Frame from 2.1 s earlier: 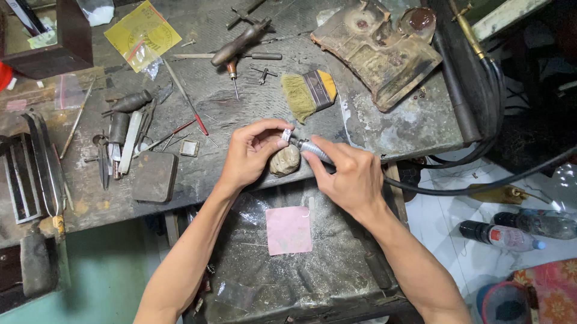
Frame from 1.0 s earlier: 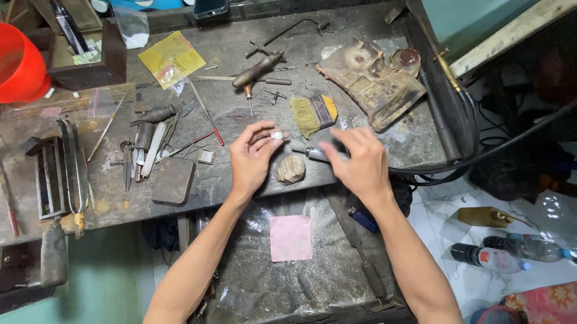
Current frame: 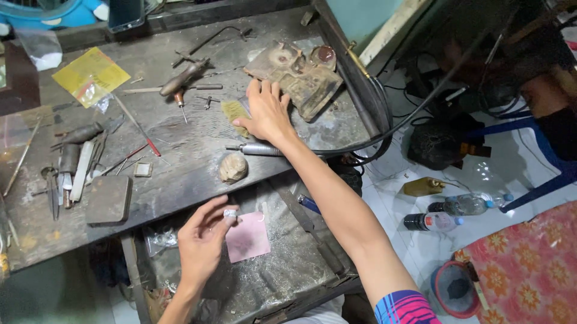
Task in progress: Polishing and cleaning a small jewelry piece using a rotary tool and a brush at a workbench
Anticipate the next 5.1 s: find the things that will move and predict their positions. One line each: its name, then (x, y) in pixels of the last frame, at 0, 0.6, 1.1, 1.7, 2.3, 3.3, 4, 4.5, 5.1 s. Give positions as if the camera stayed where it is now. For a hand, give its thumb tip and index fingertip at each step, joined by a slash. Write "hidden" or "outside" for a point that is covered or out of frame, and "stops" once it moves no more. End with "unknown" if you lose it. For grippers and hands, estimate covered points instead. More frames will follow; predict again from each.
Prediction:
small silver ring: (230, 213) (211, 223) (194, 231) (201, 232) (208, 232) (196, 228) (194, 226) (197, 212) (215, 165)
wide brush with yellow handle: (240, 115) (227, 202) (252, 200) (236, 217) hidden (239, 180) (203, 195) (235, 191) (266, 109)
left hand: (234, 219)/(226, 198) (226, 218)/(225, 215) (202, 222)/(206, 221) (233, 230)/(229, 223) (215, 237)/(217, 236) (199, 232)/(196, 217) (201, 225)/(202, 217) (201, 218)/(212, 208) (216, 172)/(220, 169)
right hand: (234, 123)/(251, 98) (236, 209)/(242, 192) (258, 201)/(263, 191) (241, 222)/(245, 215) (197, 167)/(200, 168) (261, 182)/(252, 175) (228, 204)/(208, 193) (240, 203)/(248, 188) (265, 109)/(275, 103)

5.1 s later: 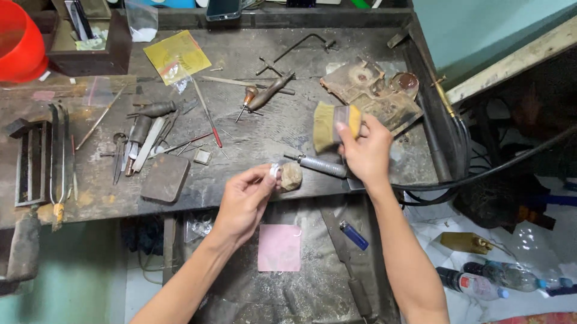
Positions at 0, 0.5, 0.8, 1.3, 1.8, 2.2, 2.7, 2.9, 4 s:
small silver ring: (274, 170) (283, 164) (283, 171) (288, 182) (291, 183) (293, 188) (289, 188) (286, 183) (293, 187)
wide brush with yellow handle: (337, 125) (333, 114) stops
left hand: (274, 178)/(278, 175) (283, 170)/(281, 153) (283, 178)/(280, 164) (287, 187)/(276, 153) (291, 189)/(279, 154) (293, 193)/(285, 163) (287, 188)/(280, 162) (284, 185)/(274, 159) (292, 193)/(293, 168)
right hand: (337, 125)/(348, 121) (286, 178)/(286, 169) (285, 190)/(284, 174) (288, 199)/(283, 182) (282, 203)/(280, 178) (281, 206)/(276, 181) (284, 203)/(280, 181) (292, 199)/(289, 179) (293, 199)/(287, 191)

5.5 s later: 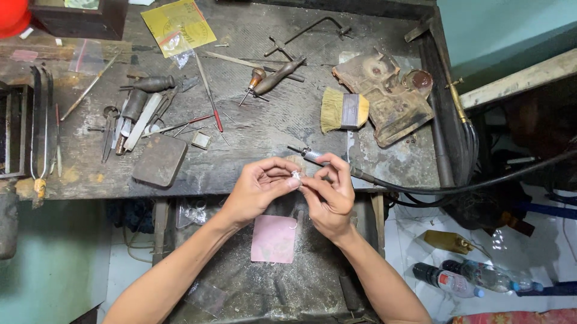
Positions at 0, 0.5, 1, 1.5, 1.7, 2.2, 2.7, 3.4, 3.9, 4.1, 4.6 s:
small silver ring: (296, 178) (291, 165) (282, 157) (293, 143) stops
rotary tool handpiece with black cable: (320, 159) (325, 157) (326, 154) (341, 155) (341, 152) (338, 149) (333, 148) stops
left hand: (297, 183)/(298, 168) (282, 163)/(291, 156) (287, 166)/(287, 160) (296, 153)/(295, 143) (297, 151)/(290, 123) (300, 151)/(301, 134) stops
right hand: (301, 179)/(302, 178) (325, 156)/(329, 150) (319, 160)/(326, 148) (332, 164)/(336, 149) (334, 163)/(335, 149) (327, 160)/(329, 149) (325, 159)/(327, 149) (324, 160)/(326, 150) (323, 160)/(326, 150) (321, 162)/(324, 152) (323, 158)/(327, 149)

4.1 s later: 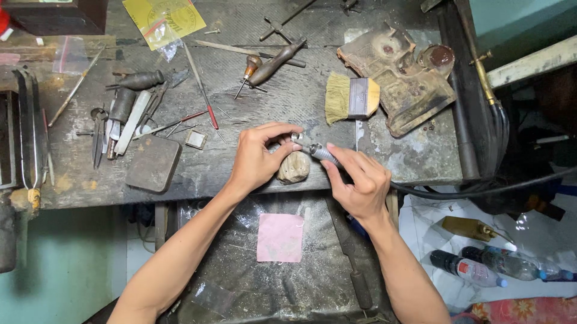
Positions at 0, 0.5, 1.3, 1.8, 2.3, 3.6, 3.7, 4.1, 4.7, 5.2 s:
right hand: (324, 159)/(326, 148) (326, 153)/(330, 144) (323, 159)/(327, 149) (325, 154)/(329, 145) (324, 159)/(327, 151) (325, 160)/(328, 151) (327, 156)/(331, 147) (324, 158)/(330, 149) (331, 153)/(337, 143) (325, 158)/(331, 145)

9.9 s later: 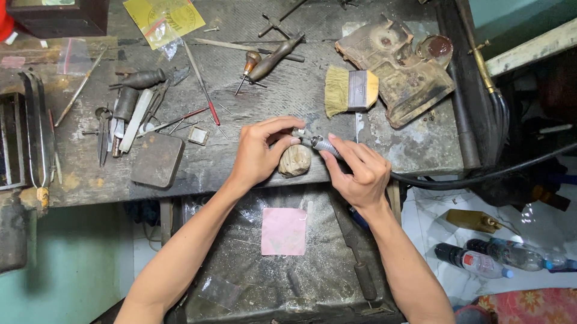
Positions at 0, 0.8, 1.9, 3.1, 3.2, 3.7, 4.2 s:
rotary tool handpiece with black cable: (327, 148) (327, 149) (326, 149) (329, 145) (326, 149) (333, 144) (341, 140)
left hand: (299, 139)/(305, 127) (298, 141)/(304, 130) (297, 140)/(301, 125) (296, 138)/(299, 122) (296, 139)/(300, 123) (298, 140)/(300, 123) (297, 139)/(297, 117)
right hand: (324, 149)/(329, 137) (324, 150)/(329, 138) (321, 150)/(328, 140) (325, 147)/(331, 135) (321, 151)/(328, 139) (329, 147)/(338, 137) (335, 143)/(347, 133)

